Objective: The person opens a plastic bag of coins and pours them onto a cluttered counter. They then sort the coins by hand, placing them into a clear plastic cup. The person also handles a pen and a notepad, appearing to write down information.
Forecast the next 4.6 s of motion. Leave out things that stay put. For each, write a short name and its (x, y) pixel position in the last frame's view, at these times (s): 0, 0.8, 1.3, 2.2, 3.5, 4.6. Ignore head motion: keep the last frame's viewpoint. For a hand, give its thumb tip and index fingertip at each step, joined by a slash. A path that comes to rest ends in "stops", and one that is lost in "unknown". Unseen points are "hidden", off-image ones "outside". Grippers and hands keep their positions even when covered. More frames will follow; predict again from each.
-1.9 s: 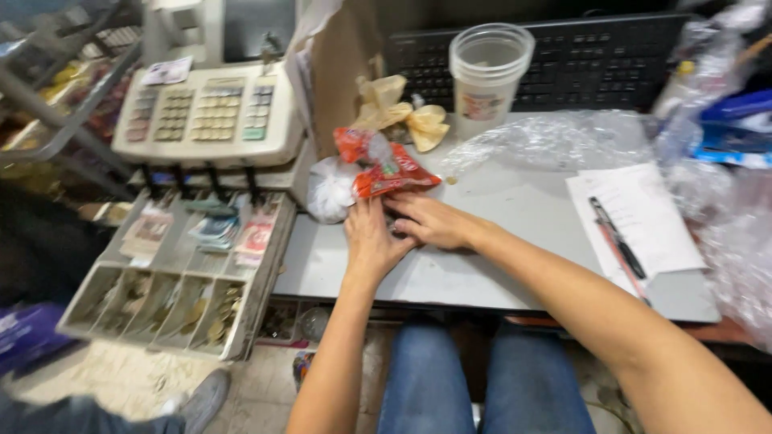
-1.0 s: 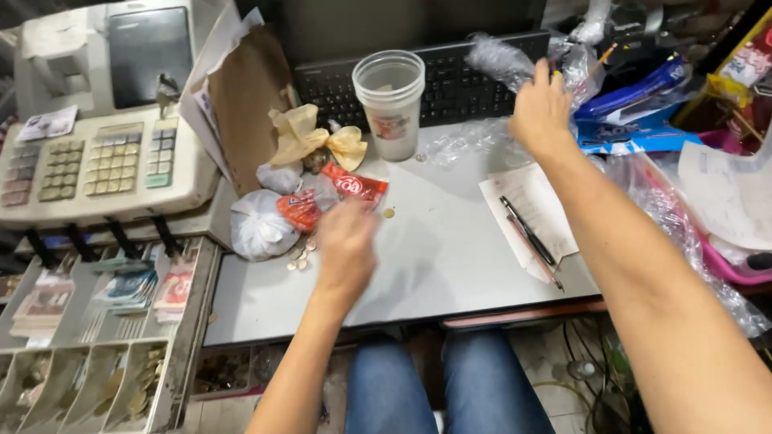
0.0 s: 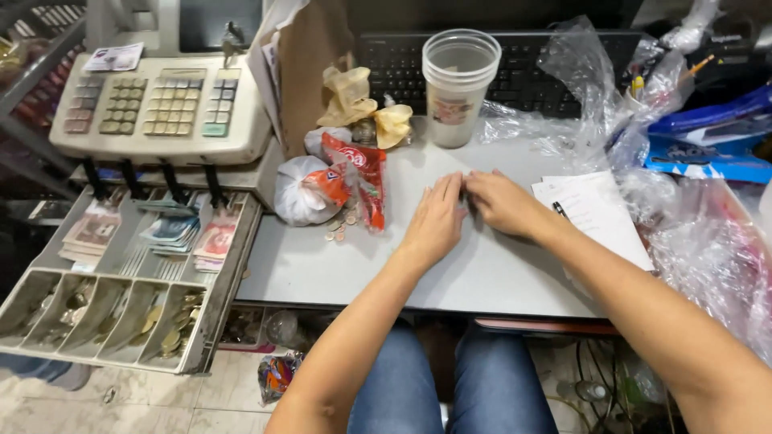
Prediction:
clear plastic coin bag: hidden (393, 127) (372, 132) (447, 235) (470, 283) (476, 278)
small knotted yellow bag: (393, 124) (334, 85) (339, 101) (376, 123) stops
left hand: (463, 212)/(460, 174) (359, 123)/(328, 88) (340, 133)/(335, 121) (462, 205)/(461, 201) (469, 236)/(470, 236) (468, 234)/(467, 229)
right hand: (476, 198)/(459, 184) (445, 168)/(423, 155) (394, 133)/(387, 119) (458, 188)/(456, 191) (478, 232)/(475, 236) (477, 228)/(477, 226)

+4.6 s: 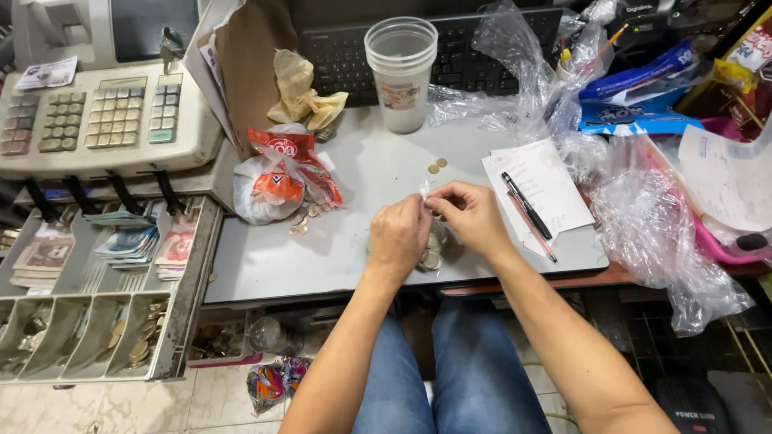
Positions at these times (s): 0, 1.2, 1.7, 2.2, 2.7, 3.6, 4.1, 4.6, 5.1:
clear plastic coin bag: (432, 246) (430, 249) (430, 249) (429, 250) (428, 254) (421, 254) (427, 262) (435, 253) (438, 246)
left hand: (422, 207)/(421, 202) (421, 211)/(424, 208) (422, 211)/(423, 209) (422, 212)/(425, 215) (425, 214)/(429, 216) (445, 217)/(448, 216) (442, 225)/(446, 228) (432, 213)/(434, 216) (446, 219)/(446, 223)
right hand: (428, 199)/(428, 198) (431, 205)/(428, 204) (429, 208)/(428, 207) (435, 220)/(435, 226) (440, 225)/(438, 226) (443, 207)/(444, 210) (469, 205)/(464, 207) (462, 176)/(461, 183) (473, 161)/(470, 163)

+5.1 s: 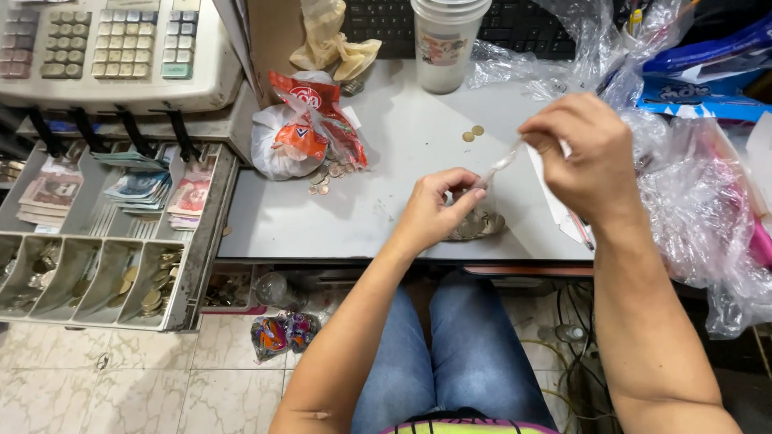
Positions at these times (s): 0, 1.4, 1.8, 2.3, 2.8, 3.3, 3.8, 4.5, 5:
clear plastic coin bag: (475, 221) (473, 214) (472, 215) (481, 225) (488, 225) (482, 224) (463, 215) (406, 145) (448, 156)
left hand: (482, 191)/(481, 195) (491, 157)/(484, 169) (491, 152)/(480, 163) (492, 183)/(491, 183) (484, 184)/(485, 185) (486, 176)/(484, 177) (464, 167)/(473, 148) (413, 140)/(399, 130) (449, 157)/(431, 135)
right hand: (526, 129)/(522, 131) (504, 160)/(499, 162) (495, 159)/(511, 155) (501, 176)/(497, 170) (499, 172)/(500, 180) (517, 159)/(505, 160) (457, 195)/(452, 186) (486, 95)/(483, 104) (460, 133)/(447, 112)

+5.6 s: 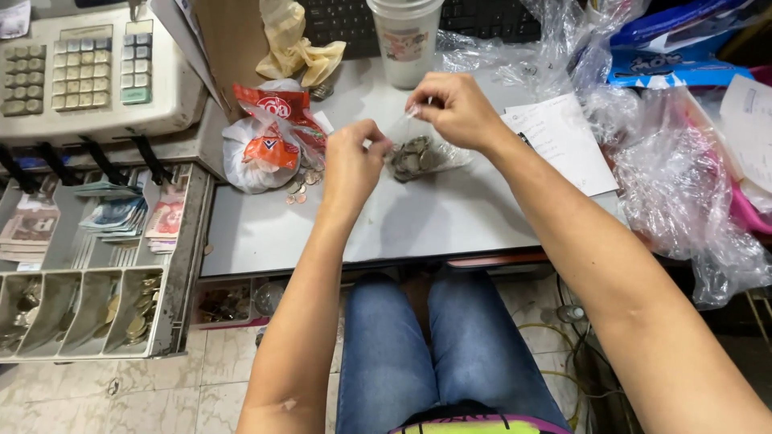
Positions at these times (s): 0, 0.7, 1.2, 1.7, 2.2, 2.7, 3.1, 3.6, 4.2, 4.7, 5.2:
clear plastic coin bag: (420, 154) (414, 138) (400, 124) (385, 101) (513, 74) (508, 99) stops
clear plastic cup: (407, 29) (407, 29) (407, 29) (407, 29) (407, 29) (407, 29) (408, 8) (451, 29) (401, 312) (407, 297) (397, 290)
pile of silver coins: hidden hidden hidden (419, 160) (414, 153) (411, 153) (408, 154) (386, 162) stops
left hand: (389, 145)/(384, 150) (400, 83)/(390, 83) (446, 182)/(375, 135) (447, 179)/(389, 138) (449, 178)/(394, 138) (443, 177)/(392, 141) (453, 188)/(422, 139) (444, 184)/(377, 133) (417, 350)/(385, 277) (432, 325)/(371, 257) (427, 314)/(374, 251)
right hand: (411, 110)/(409, 113) (397, 95)/(405, 101) (385, 52)/(388, 59) (372, 35)/(387, 47) outside/(605, 4) (418, 20)/outside (419, 20)/(426, 5) outside (452, 257)/(456, 180) (418, 330)/(402, 273) (405, 303)/(391, 254)

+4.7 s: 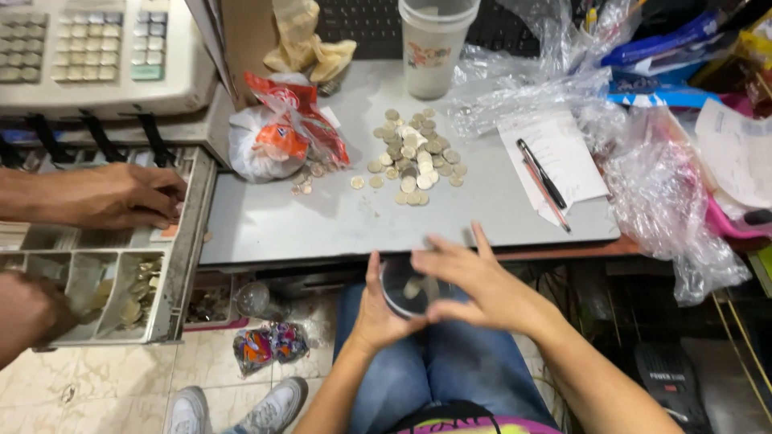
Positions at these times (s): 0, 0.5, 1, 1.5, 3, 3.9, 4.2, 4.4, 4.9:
right hand: (427, 319)/(411, 263) (415, 293)/(400, 245) (399, 276)/(404, 214) (386, 281)/(390, 221) (413, 293)/(405, 253) (409, 269)/(403, 228) (412, 292)/(407, 246) (407, 244)/(417, 191) (435, 251)/(442, 197)

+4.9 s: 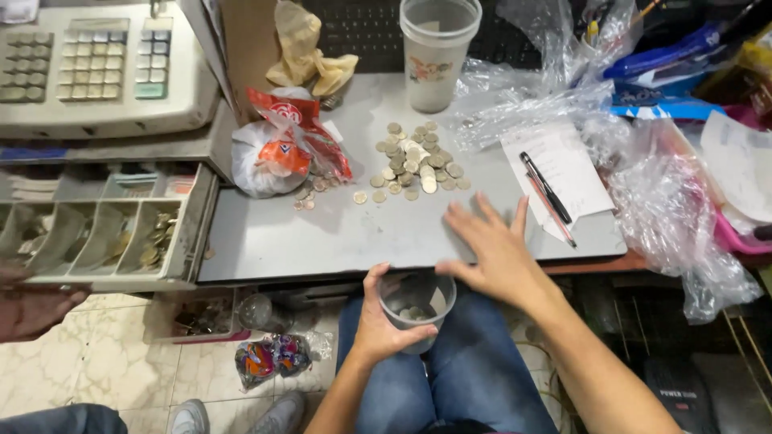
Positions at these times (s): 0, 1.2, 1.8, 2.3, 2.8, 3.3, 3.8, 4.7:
right hand: (437, 269)/(445, 214) (436, 225)/(445, 174) (428, 292)/(421, 247) (427, 301)/(410, 264) (420, 264)/(414, 221) (427, 234)/(434, 176) (435, 227)/(443, 174) (450, 265)/(457, 212)

